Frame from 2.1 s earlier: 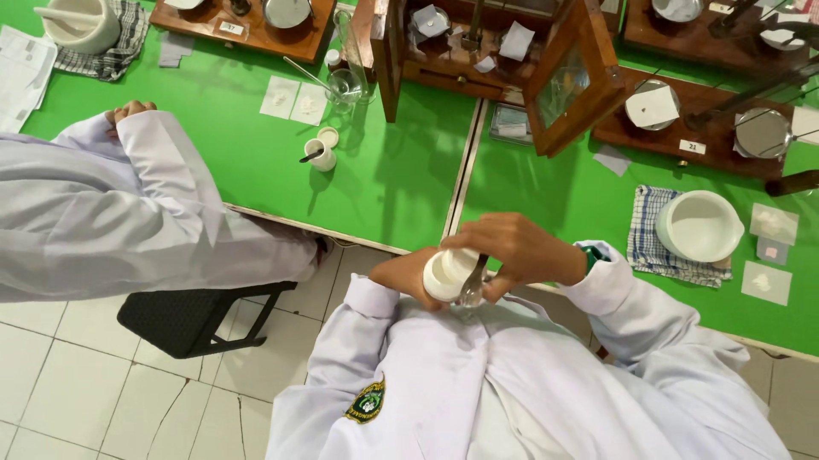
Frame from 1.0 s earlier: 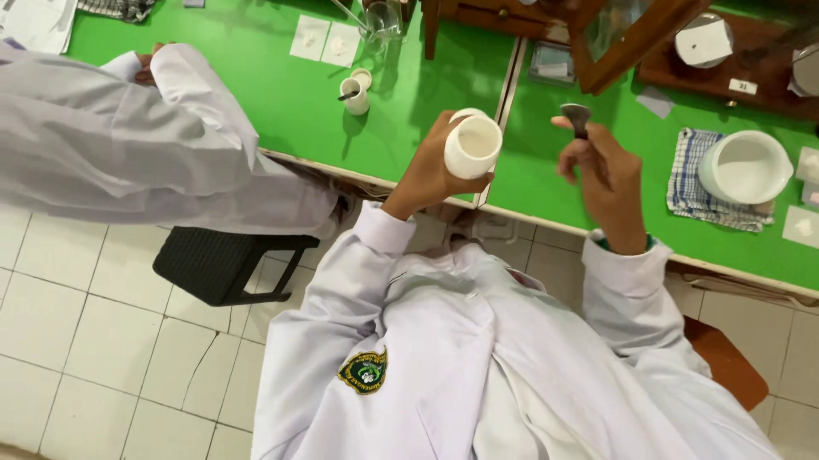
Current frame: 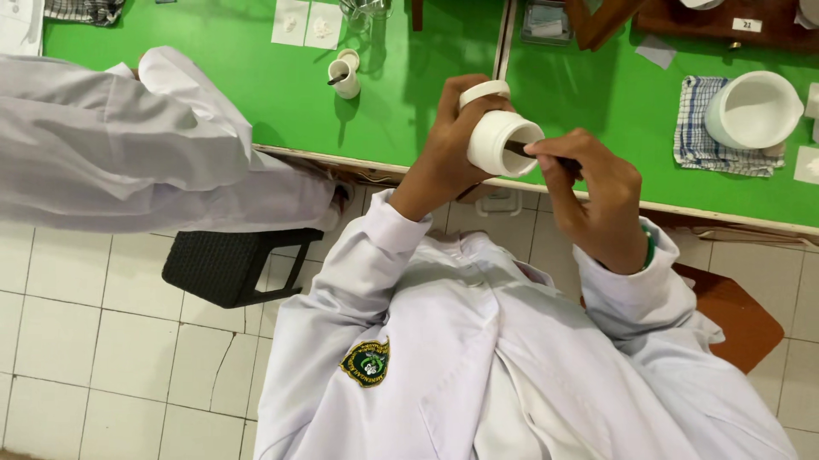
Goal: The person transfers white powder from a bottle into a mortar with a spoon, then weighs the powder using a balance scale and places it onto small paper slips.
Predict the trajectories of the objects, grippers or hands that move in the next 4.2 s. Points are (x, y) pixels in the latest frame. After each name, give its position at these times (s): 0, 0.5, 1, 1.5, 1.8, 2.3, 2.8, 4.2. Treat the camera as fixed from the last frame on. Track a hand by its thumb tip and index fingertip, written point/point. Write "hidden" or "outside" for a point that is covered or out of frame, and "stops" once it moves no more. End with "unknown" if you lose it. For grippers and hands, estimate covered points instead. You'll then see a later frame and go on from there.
white plastic powder bottle: (504, 143) (483, 132) (527, 110) (549, 47) (485, 36) (439, 102) (436, 107) (468, 84)
white bottle cap: (485, 92) (468, 84) (522, 64) (540, 13) (469, 16) (429, 87) (428, 93) (454, 64)
dark spoon: (544, 156) (553, 140) (598, 129) (638, 57) outside outside outside outside
left hand: (520, 145)/(507, 108) (499, 148)/(491, 98) (540, 141)/(541, 85) (555, 83)/(556, 27) (501, 68)/(483, 24) (456, 117)/(440, 93) (452, 119)/(439, 99) (483, 101)/(463, 64)
right hand: (543, 154)/(533, 150) (585, 132)/(575, 138) (633, 126)/(619, 131) (675, 54)/(662, 61) outside outside outside outside

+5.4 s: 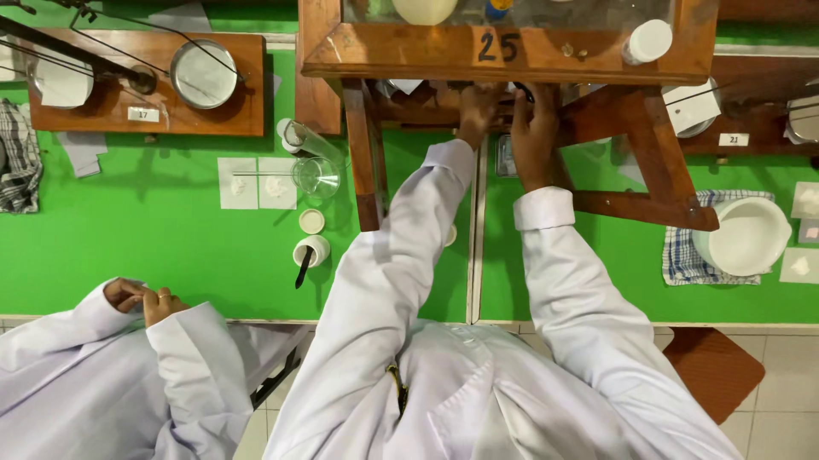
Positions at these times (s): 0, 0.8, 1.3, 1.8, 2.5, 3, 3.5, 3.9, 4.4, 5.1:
dark spoon: (526, 92) (527, 89) (537, 85) (543, 106) (581, 203) (534, 217) (535, 231) stops
left hand: (507, 82)/(506, 91) (503, 75)/(491, 77) (506, 73)/(501, 75) (506, 69)/(504, 81) (505, 74)/(506, 80) (464, 120)/(460, 141) (457, 104)/(464, 109) (460, 102)/(473, 106) (467, 99)/(470, 107) (470, 99)/(470, 118)
right hand: (523, 91)/(520, 80) (526, 89)/(521, 73) (534, 87)/(532, 72) (545, 125)/(546, 106) (587, 219)/(588, 202) (554, 221)/(543, 218) (544, 220)/(538, 223) (546, 219)/(541, 226) stops

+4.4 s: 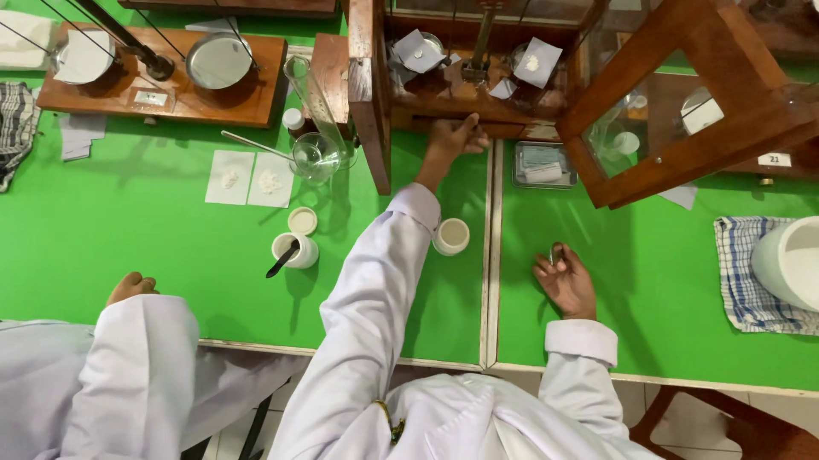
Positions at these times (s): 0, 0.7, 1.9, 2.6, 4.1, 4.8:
dark spoon: (555, 254) (557, 255) (549, 207) (549, 77) (550, 81) (546, 90)
left hand: (479, 116)/(481, 129) (481, 119)/(480, 139) (468, 119)/(486, 138) (520, 85)/(507, 98) (518, 109)/(506, 118) (511, 91)/(509, 99)
right hand: (565, 245)/(560, 251) (567, 245)/(564, 253) (578, 215)/(565, 203) (554, 78)/(555, 77) (563, 82)/(556, 79) (564, 91)/(556, 84)

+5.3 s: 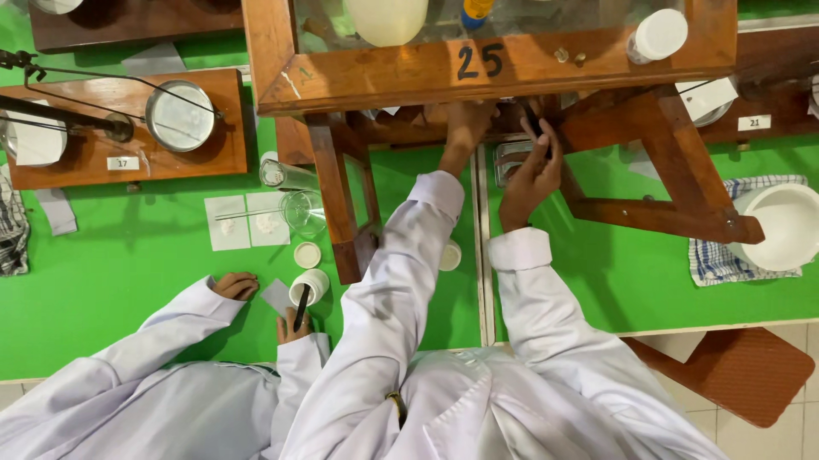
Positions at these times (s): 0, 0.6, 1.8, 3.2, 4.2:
dark spoon: (532, 123) (538, 197) (468, 277) (523, 262) (526, 264)
left hand: (495, 79)/(486, 98) (472, 113)/(465, 125) (456, 133)/(464, 131) (461, 131)/(468, 128) (464, 129)/(455, 141)
right hand: (546, 139)/(541, 121) (559, 225)/(549, 204) (483, 295)/(473, 287) (550, 272)/(539, 264) (552, 274)/(540, 267)

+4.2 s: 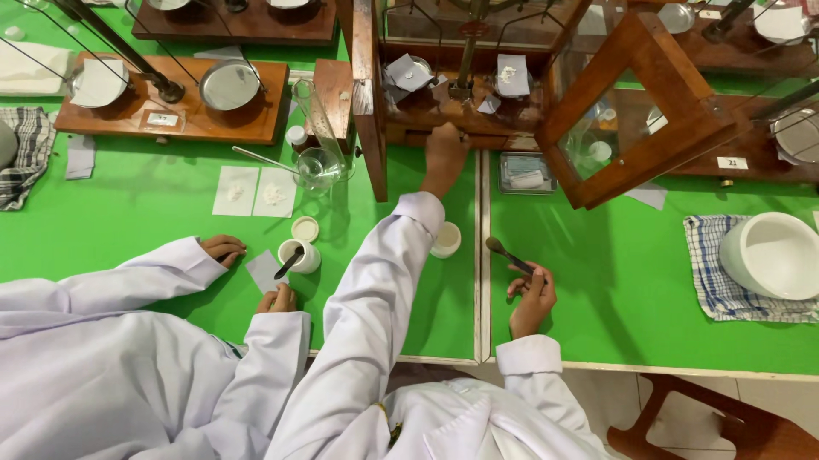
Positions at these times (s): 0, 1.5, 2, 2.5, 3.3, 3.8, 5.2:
white plastic powder bottle: (445, 239) (445, 239) (439, 240) (467, 238) (458, 238) (425, 266) (416, 269)
dark spoon: (514, 259) (523, 252) (493, 227) (492, 253) (545, 250) (516, 162) (492, 125)
left hand: (463, 135)/(455, 144) (448, 157)/(460, 160) (445, 261)/(439, 222) (474, 267)/(466, 199) (469, 264)/(454, 205) (438, 285)/(421, 247) (430, 285)/(408, 249)
right hand: (540, 270)/(528, 264) (552, 259)/(540, 257) (509, 231)/(503, 230) (502, 251)/(491, 247) (589, 244)/(571, 248) (545, 172)/(539, 166) (505, 139)/(500, 128)

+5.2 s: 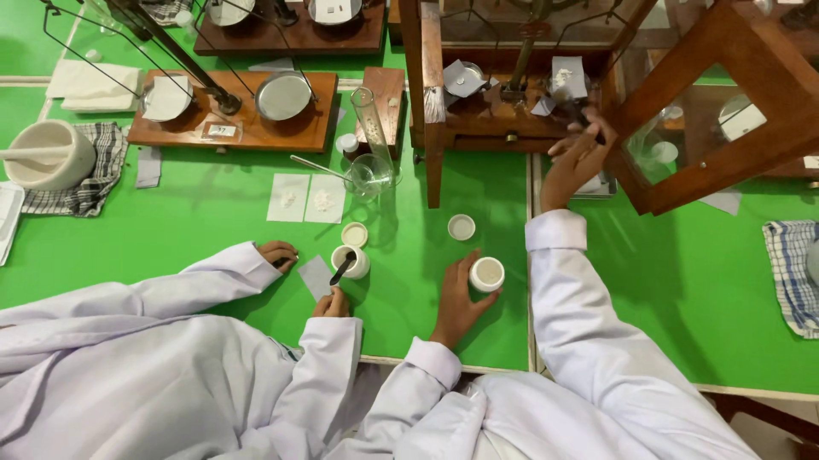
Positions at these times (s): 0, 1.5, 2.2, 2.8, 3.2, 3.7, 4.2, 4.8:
white plastic powder bottle: (486, 273) (488, 273) (488, 274) (490, 274) (490, 276) (484, 272) (473, 274) (495, 211)
dark spoon: (578, 112) (523, 124) (510, 158) (499, 187) (498, 188) (508, 192) hidden hidden
left hand: (501, 290)/(477, 251) (503, 296)/(481, 248) (502, 295)/(485, 252) (503, 296)/(488, 253) (503, 297)/(488, 254) (500, 293)/(484, 254) (488, 292)/(472, 253) (510, 238)/(484, 184)
right hand: (595, 127)/(588, 115) (502, 143)/(523, 139) (503, 137)/(516, 143) (513, 131)/(506, 146) (513, 131)/(507, 146) (508, 135)/(504, 153) (500, 147)/(508, 160) (538, 116)/(534, 133)

